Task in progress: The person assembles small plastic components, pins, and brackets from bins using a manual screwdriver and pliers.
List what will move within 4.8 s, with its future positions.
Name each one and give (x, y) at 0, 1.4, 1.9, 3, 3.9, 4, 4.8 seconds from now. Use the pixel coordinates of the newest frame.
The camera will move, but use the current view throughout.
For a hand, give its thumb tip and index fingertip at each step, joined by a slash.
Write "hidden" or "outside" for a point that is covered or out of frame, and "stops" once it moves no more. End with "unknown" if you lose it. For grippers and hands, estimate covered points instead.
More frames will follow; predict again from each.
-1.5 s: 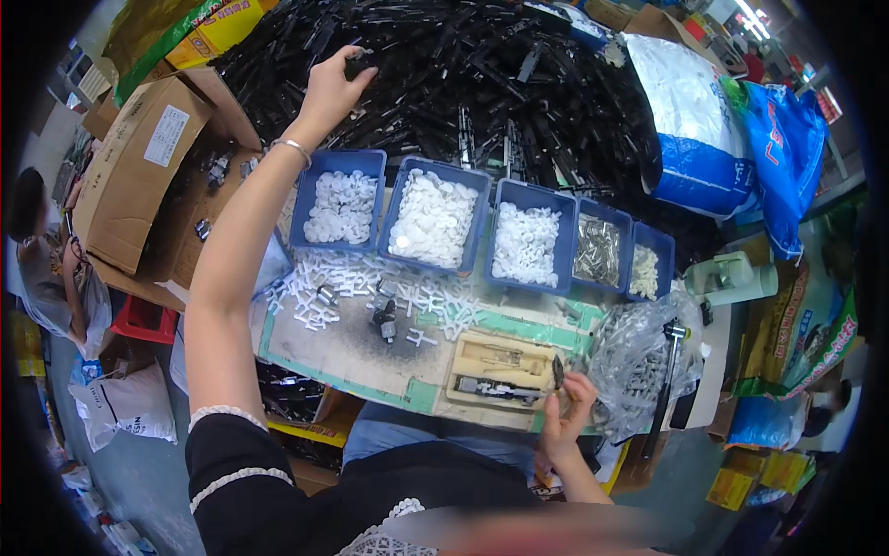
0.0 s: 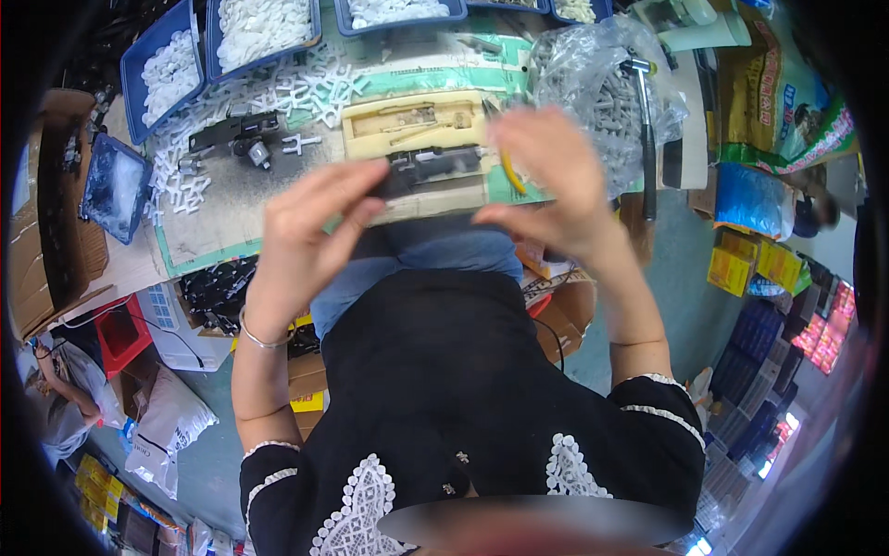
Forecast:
small mallet with yellow and black head: (646, 118) (516, 150) (506, 157) (408, 170) (449, 149) (517, 121) (651, 86)
black plastic housing cover: (424, 170) (437, 155) (432, 161) (388, 177) (388, 177) (388, 177) (464, 161)
left hand: (371, 203)/(379, 165) (421, 171)/(417, 160) (420, 176)/(422, 152) (441, 228)/(440, 219) (441, 228)/(438, 223) (437, 229)/(435, 226) (422, 194)/(433, 170)
right hand: (502, 187)/(509, 138) (514, 163)/(511, 140) (515, 162)/(509, 134) (419, 183)/(401, 149) (463, 159)/(452, 142) (509, 142)/(502, 139) (641, 87)/(661, 83)

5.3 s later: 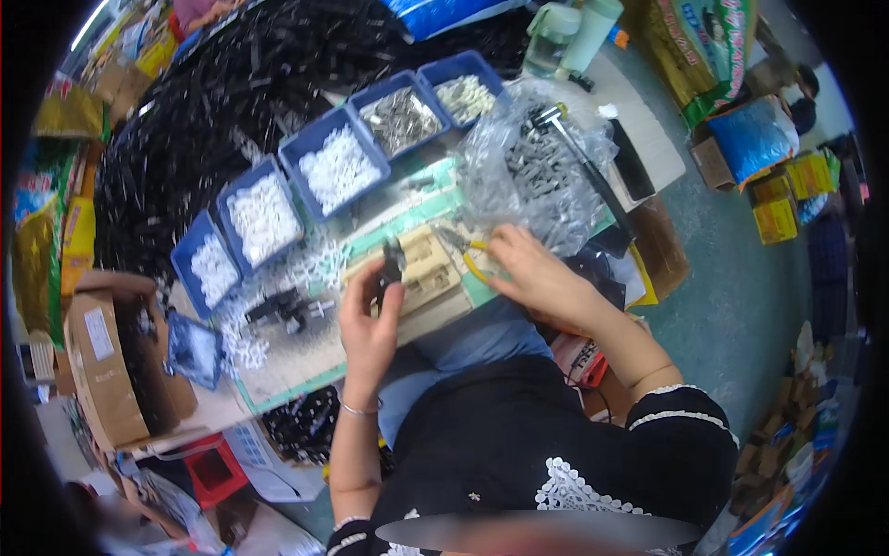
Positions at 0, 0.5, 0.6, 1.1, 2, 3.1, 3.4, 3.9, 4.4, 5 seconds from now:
yellow-handled pliers: (468, 250) (476, 259) (477, 268) (436, 306) (426, 308) (464, 256) stops
black plastic housing cover: (389, 267) (371, 284) (368, 289) (360, 305) (368, 310) (352, 344) (337, 366) (351, 426) hidden hidden
black housing base with mechanism: (393, 267) (392, 276) (394, 280) (391, 296) (398, 303) (395, 323) (385, 347) (362, 425) hidden hidden
left hand: (397, 288)/(379, 263) (391, 281)/(376, 253) (397, 285)/(378, 255) (389, 294)/(379, 274) (395, 307)/(384, 282) (335, 301)/(346, 298) (324, 315)/(336, 311) (366, 412)/(365, 419) (410, 471)/(403, 469) (336, 388)/(333, 379)
right hand: (490, 280)/(494, 258) (502, 263)/(505, 257) (503, 274)/(508, 271) (451, 344)/(473, 330) (439, 337)/(459, 327) (424, 371)/(413, 334) (415, 386)/(395, 364) (387, 298)/(370, 281) (382, 51)/(383, 46) (354, 65)/(357, 61)

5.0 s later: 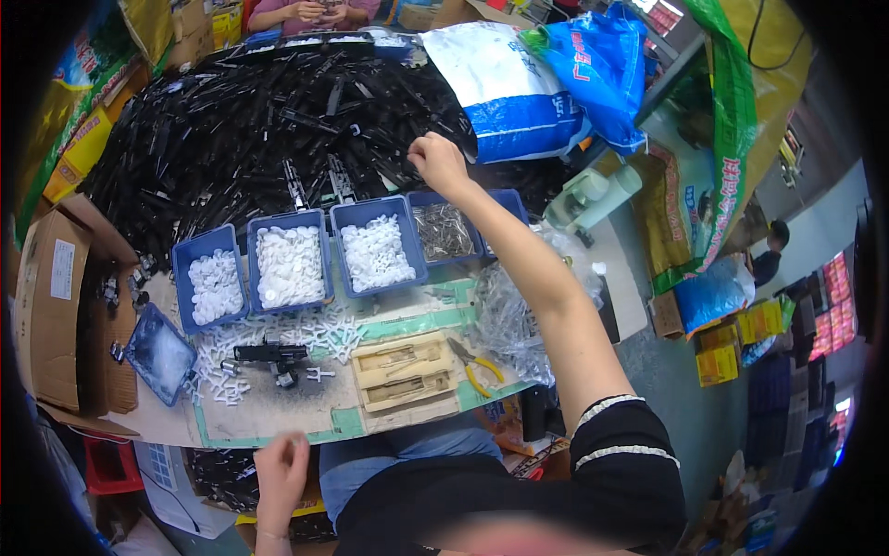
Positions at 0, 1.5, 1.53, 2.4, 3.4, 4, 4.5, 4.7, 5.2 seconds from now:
black housing base with mechanism: (414, 164) (402, 383) stops
small white plastic gear: hidden hidden hidden hidden (412, 319) (407, 362) (405, 386) (395, 386) (395, 386)
thin metal axle pin: hidden hidden hidden hidden (421, 316) (411, 360) (404, 384) (395, 384) (394, 384)
left hand: (303, 448)/(301, 438) (373, 402)/(376, 391) (372, 403)/(375, 392) (394, 251)/(390, 249) (403, 329)/(401, 316) (404, 371)/(393, 361) (402, 411)/(392, 401) (390, 410)/(388, 395) (407, 403)/(397, 400)
right hand: (413, 158)/(416, 156) (427, 396)/(432, 387) (428, 396)/(432, 388) (443, 231)/(444, 229) (428, 311)/(453, 306) (420, 359)/(423, 351) (418, 390)/(417, 381) (408, 384)/(404, 379) (435, 262)/(442, 259)

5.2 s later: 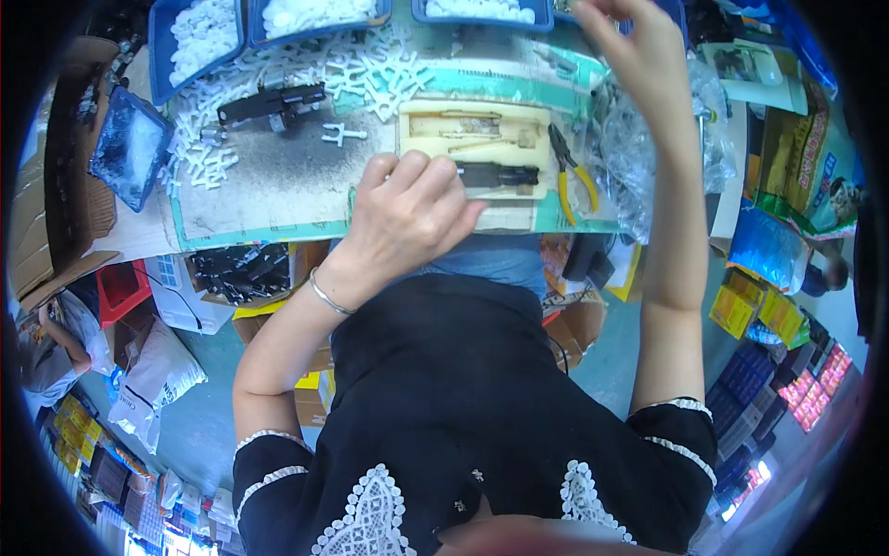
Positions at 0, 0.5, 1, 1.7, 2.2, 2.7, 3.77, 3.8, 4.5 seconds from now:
white plastic gear wheel: hidden hidden (442, 30) (479, 120) (472, 211) (467, 178) stops
thin metal axle pin: hidden hidden (506, 27) (494, 125) (473, 207) (468, 176) hidden hidden hidden
left hand: (467, 204)/(453, 198) outside (433, 32)/(425, 38) (470, 137)/(463, 123) (461, 238)/(465, 223) (471, 230)/(474, 189) (227, 13)/(224, 13) (228, 11)/(223, 13) (415, 134)/(411, 127)
right hand: (576, 19)/(584, 21) outside (521, 35)/(544, 33) (499, 137)/(520, 136) (487, 221)/(490, 209) (485, 193)/(485, 183) outside outside (466, 140)/(472, 134)

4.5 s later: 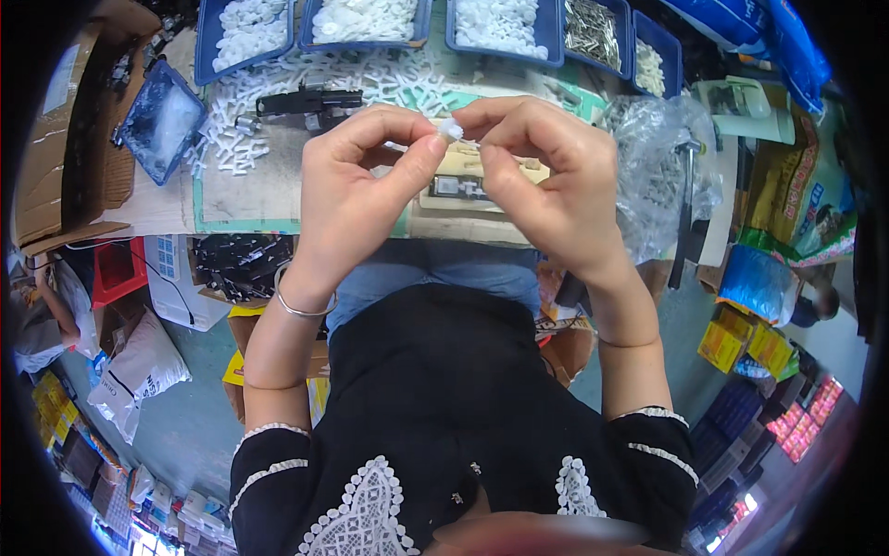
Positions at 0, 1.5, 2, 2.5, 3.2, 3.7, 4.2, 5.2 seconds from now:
white plastic cam gear: (450, 131) (498, 190) (489, 189) stops
thin metal axle pin: (463, 135) (500, 187) (490, 185) (490, 185) hidden hidden hidden hidden
white forked plastic bracket: (369, 142) (369, 142) (369, 142) (369, 142) (378, 131) (287, 156) (183, 122) (445, 170)
small grey metal spring: hidden hidden hidden hidden hidden (578, 146) (591, 122) (477, 172)
left hand: (442, 145)/(437, 140) (463, 219)/(470, 194) (470, 232)/(482, 204) (434, 219)/(453, 186) (357, 159)/(372, 134) (258, 171)/(263, 149) (179, 129)/(181, 123) (412, 178)/(419, 161)
right hand: (485, 152)/(489, 148) (510, 196)/(518, 193) (512, 200)/(511, 186) (529, 186)/(520, 171) (591, 150)/(588, 131) (588, 157)/(585, 141) (594, 131)/(596, 115) (488, 214)/(493, 170)

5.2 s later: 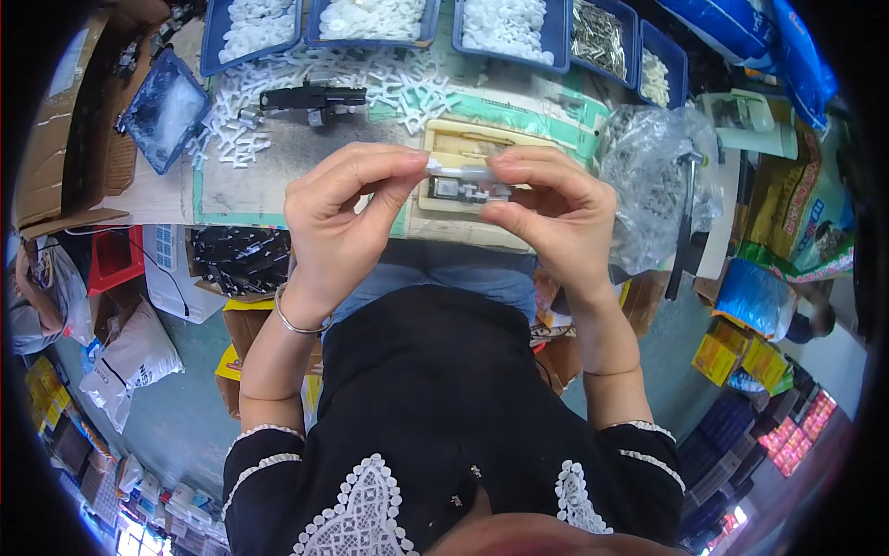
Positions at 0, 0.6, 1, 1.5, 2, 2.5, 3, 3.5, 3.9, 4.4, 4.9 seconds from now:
small mallet with yellow and black head: (688, 208) (688, 208) (688, 208) (688, 208) (688, 208) (688, 208) (689, 176) (731, 209) (570, 206) (564, 208) (565, 176)
black plastic housing cover: (313, 97) (313, 97) (313, 97) (330, 93) (443, 166) (502, 237) (490, 193) (499, 194) (500, 193) (495, 191) (479, 187)
white forked plastic bracket: (444, 168) (506, 188) (497, 191) (505, 191) (505, 191) (505, 191) hidden hidden hidden hidden hidden
small grey metal spring: (476, 171) (527, 193) (514, 194) (525, 194) (525, 194) (525, 194) hidden hidden hidden hidden hidden
left hand: (412, 175)/(419, 158) (459, 218)/(473, 196) (463, 215)/(480, 193) (340, 123)/(338, 84) (410, 176)/(415, 149) (457, 253)/(476, 228) (463, 208)/(478, 184) (471, 203)/(476, 188) (479, 195)/(475, 189) (476, 201)/(477, 185) (474, 249)/(475, 242)
right hand: (487, 214)/(493, 169) (532, 225)/(542, 202) (520, 225)/(526, 201) (550, 200)/(560, 176) (464, 193)/(463, 157) (565, 235)/(562, 214) (688, 166)/(700, 155) (702, 207)/(702, 187) (569, 219)/(571, 196) (571, 221)/(571, 199) (536, 196)/(533, 187)

